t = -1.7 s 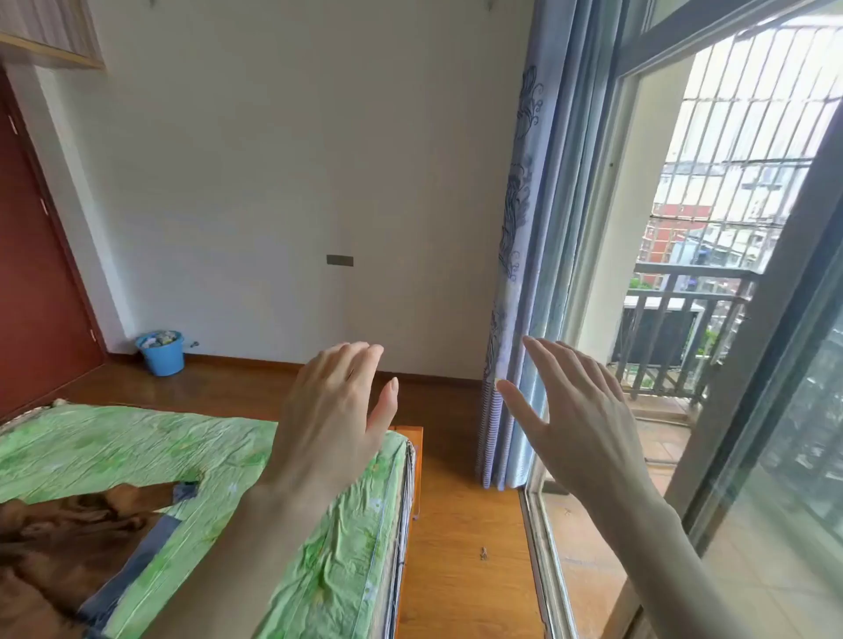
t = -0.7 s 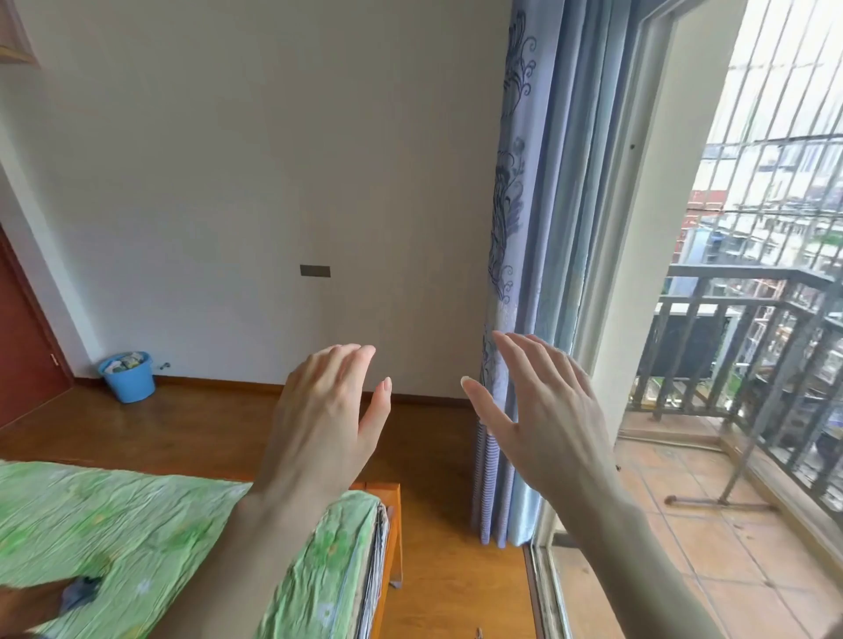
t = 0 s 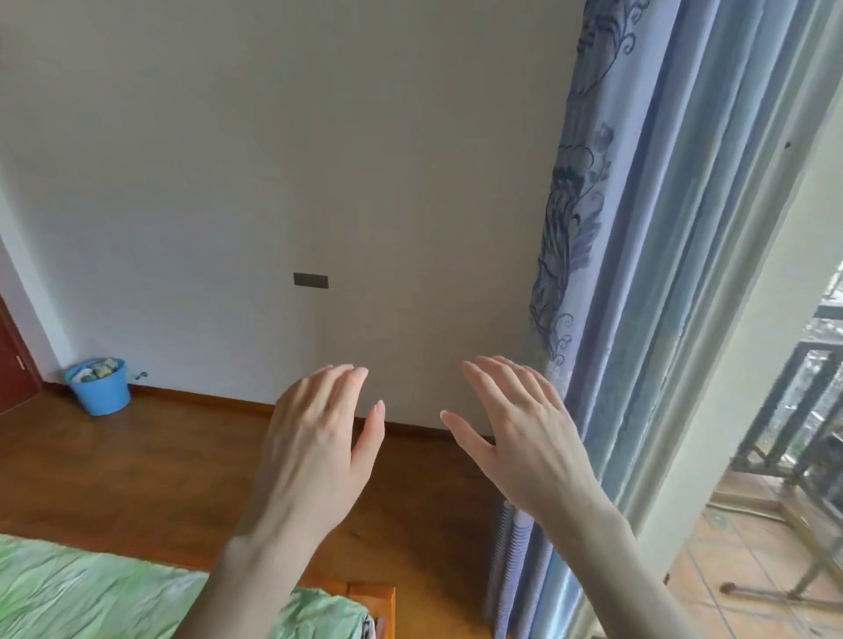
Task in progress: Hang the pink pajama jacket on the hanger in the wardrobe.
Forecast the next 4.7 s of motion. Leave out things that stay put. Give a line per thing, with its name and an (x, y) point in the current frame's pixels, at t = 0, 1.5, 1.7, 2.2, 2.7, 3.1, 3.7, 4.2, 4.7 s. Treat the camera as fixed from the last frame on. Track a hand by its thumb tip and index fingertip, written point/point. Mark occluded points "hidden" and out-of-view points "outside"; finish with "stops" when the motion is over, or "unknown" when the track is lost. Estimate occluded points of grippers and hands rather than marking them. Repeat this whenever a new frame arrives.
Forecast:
left hand: (376, 405)/(360, 375) (317, 248)/(298, 248) (276, 249)/(260, 246) (180, 245)/(163, 242) (101, 237)/(84, 236) (48, 231)/(31, 229) outside outside outside
right hand: (451, 409)/(469, 367) (348, 244)/(345, 234) (308, 241)/(303, 233) (213, 234)/(204, 230) (132, 240)/(124, 233) (80, 229)/(70, 224) outside outside outside

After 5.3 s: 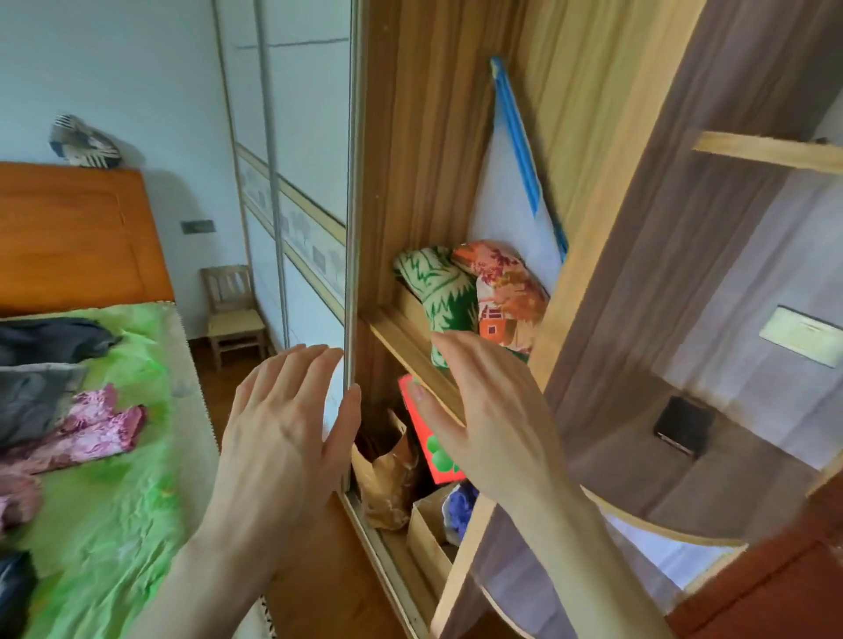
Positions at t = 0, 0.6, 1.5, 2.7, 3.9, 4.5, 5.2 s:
dark gray trousers: (33, 399) (33, 399) (33, 399) (33, 399) (33, 399) outside outside
left hand: (349, 394)/(336, 361) (222, 274)/(204, 264) (103, 249)/(74, 249) outside (7, 431)/outside outside outside
right hand: (418, 380)/(436, 340) (267, 256)/(276, 239) (144, 230)/(134, 217) outside (44, 421)/outside outside outside

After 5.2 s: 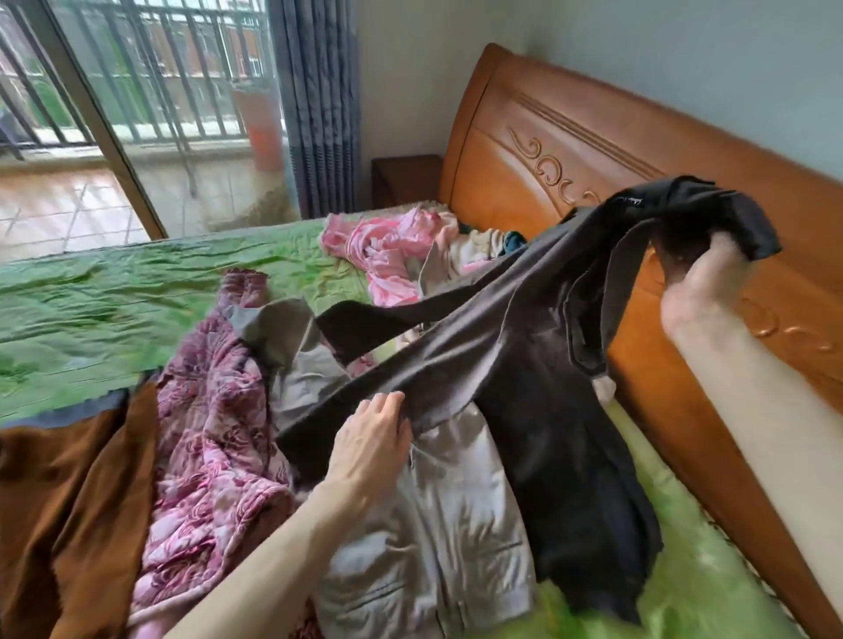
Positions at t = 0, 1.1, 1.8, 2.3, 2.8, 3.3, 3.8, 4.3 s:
pink floral quilted pajama jacket: (211, 474) (211, 474) (192, 476) (141, 507) outside outside outside outside
dark gray trousers: (540, 296) (482, 403) stops
left hand: (406, 422)/(400, 405) (280, 570)/(278, 545) (203, 546)/(205, 545) (125, 544)/(95, 562) outside unknown
right hand: (700, 232)/(700, 209) (328, 599)/(342, 543) (257, 529)/(263, 502) (263, 524)/(258, 498) (223, 489)/(196, 483) unknown

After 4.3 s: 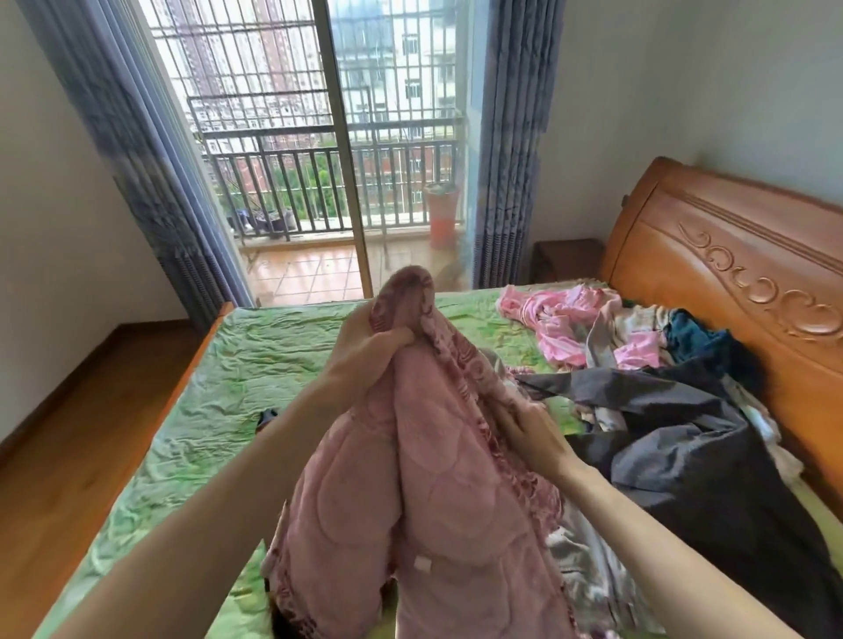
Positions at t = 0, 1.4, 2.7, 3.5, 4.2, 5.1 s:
pink floral quilted pajama jacket: (421, 481) (413, 510) (419, 511) (395, 524) (464, 515) (428, 539)
left hand: (413, 337)/(416, 325) (395, 428)/(404, 387) (472, 570)/(445, 429) (384, 396)/(411, 399) (413, 459)/(403, 418) (437, 403)/(418, 407)
right hand: (487, 400)/(480, 401) (413, 408)/(415, 419) (439, 406)/(438, 415) (434, 458)/(424, 448) (469, 377)/(457, 392) (475, 444)/(492, 400)

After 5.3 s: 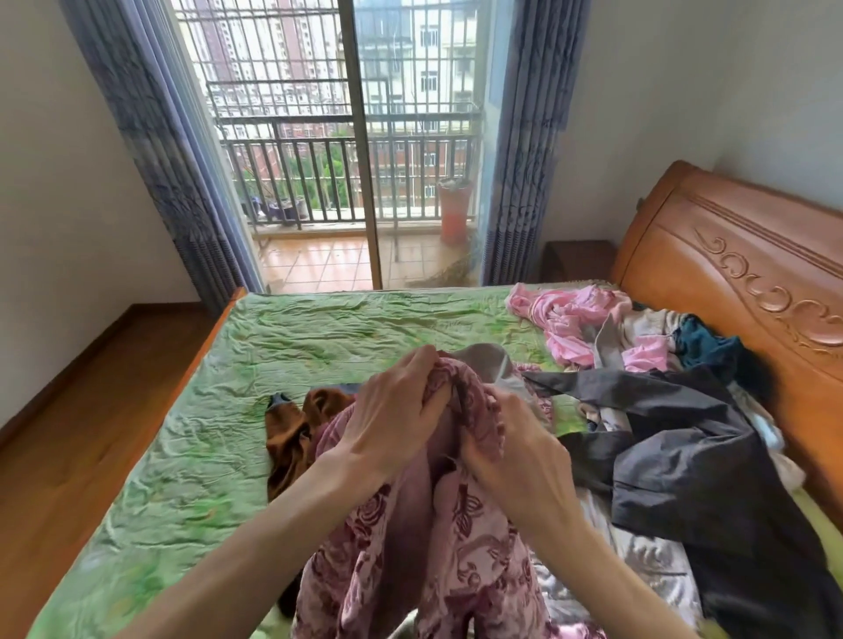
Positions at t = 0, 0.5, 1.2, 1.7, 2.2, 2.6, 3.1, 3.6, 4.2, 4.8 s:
pink floral quilted pajama jacket: (421, 520) (421, 471) (448, 462) (343, 506) (369, 628) outside outside hidden hidden hidden
left hand: (444, 377)/(432, 378) (357, 379)/(375, 341) (325, 391)/(347, 363) (255, 382)/(259, 364) (328, 407)/(310, 377) (448, 602)/(428, 537) outside unknown
right hand: (462, 431)/(484, 383) (500, 334)/(488, 315) (535, 344)/(535, 321) (494, 421)/(504, 413) (580, 596)/(639, 587) outside unknown

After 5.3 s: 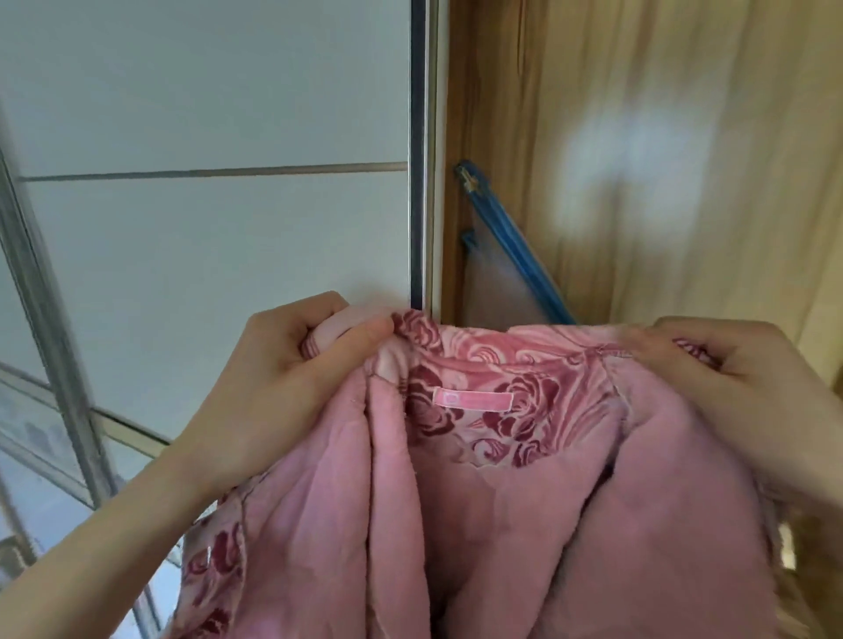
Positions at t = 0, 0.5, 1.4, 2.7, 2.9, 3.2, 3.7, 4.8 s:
pink floral quilted pajama jacket: (481, 487) (607, 443) (485, 450) (705, 315) (753, 258) (751, 239) (669, 257) (653, 268)
left hand: (381, 317)/(372, 362) (543, 253)/(507, 299) (421, 268)/(388, 291) (608, 83)/(558, 131) (652, 25)/(600, 65) (704, 48)/(633, 80) (750, 40)/(708, 79) (776, 37)/(733, 74)
right hand: (627, 329)/(637, 378) (773, 285)/(765, 341) (596, 294)/(605, 338) outside outside outside outside outside

